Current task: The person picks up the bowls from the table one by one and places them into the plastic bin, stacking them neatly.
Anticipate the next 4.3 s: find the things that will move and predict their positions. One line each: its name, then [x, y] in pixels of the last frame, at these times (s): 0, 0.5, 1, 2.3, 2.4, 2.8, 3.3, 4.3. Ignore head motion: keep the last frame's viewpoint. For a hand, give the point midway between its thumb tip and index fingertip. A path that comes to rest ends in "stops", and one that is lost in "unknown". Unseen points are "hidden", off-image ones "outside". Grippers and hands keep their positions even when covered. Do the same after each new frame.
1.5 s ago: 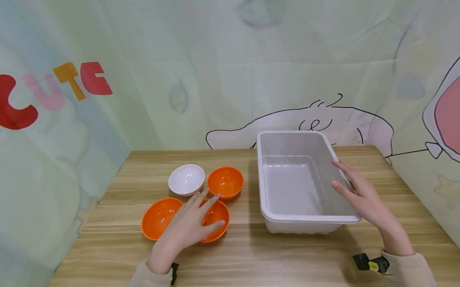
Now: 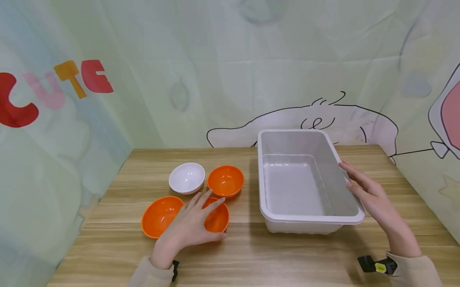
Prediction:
orange plastic bowl: [210, 218] [210, 218] [210, 218] [210, 218] [210, 218] [210, 215] [212, 212] [220, 197]
left hand: [217, 214] [217, 215] [217, 216] [217, 216] [217, 216] [218, 213] [220, 209] [227, 194]

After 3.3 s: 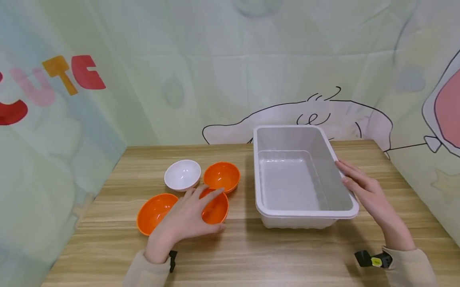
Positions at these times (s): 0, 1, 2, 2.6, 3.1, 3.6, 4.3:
orange plastic bowl: [208, 209] [216, 194] [234, 181] [243, 176] [247, 171] [257, 168] [276, 161]
left hand: [216, 206] [223, 192] [241, 182] [250, 177] [254, 174] [263, 171] [282, 164]

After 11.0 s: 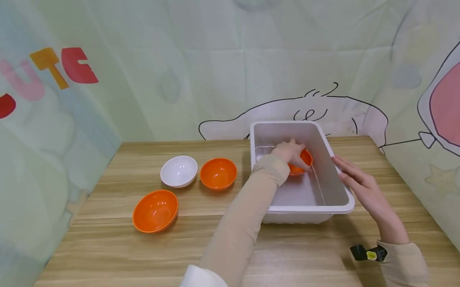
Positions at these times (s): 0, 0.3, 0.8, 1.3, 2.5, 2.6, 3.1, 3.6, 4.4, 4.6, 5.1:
left hand: [298, 158] [298, 160] [297, 162] [297, 163] [296, 165] [297, 165] [299, 154] [305, 145] [309, 139] [312, 137] [315, 129]

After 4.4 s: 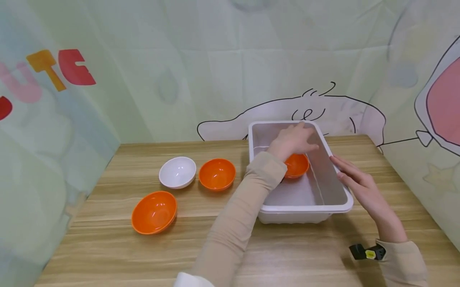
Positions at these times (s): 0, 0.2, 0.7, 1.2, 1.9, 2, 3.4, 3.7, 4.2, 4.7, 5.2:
left hand: [307, 139] [310, 136] [313, 129] [316, 122] [316, 119] [316, 119] [268, 135] [260, 139] [247, 144] [236, 151] [231, 157]

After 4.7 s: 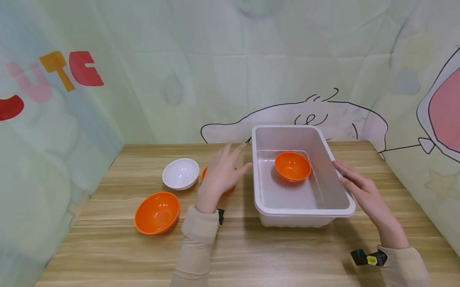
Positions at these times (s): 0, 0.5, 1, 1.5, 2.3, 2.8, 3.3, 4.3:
left hand: [240, 153] [235, 159] [231, 163] [228, 166] [227, 168] stops

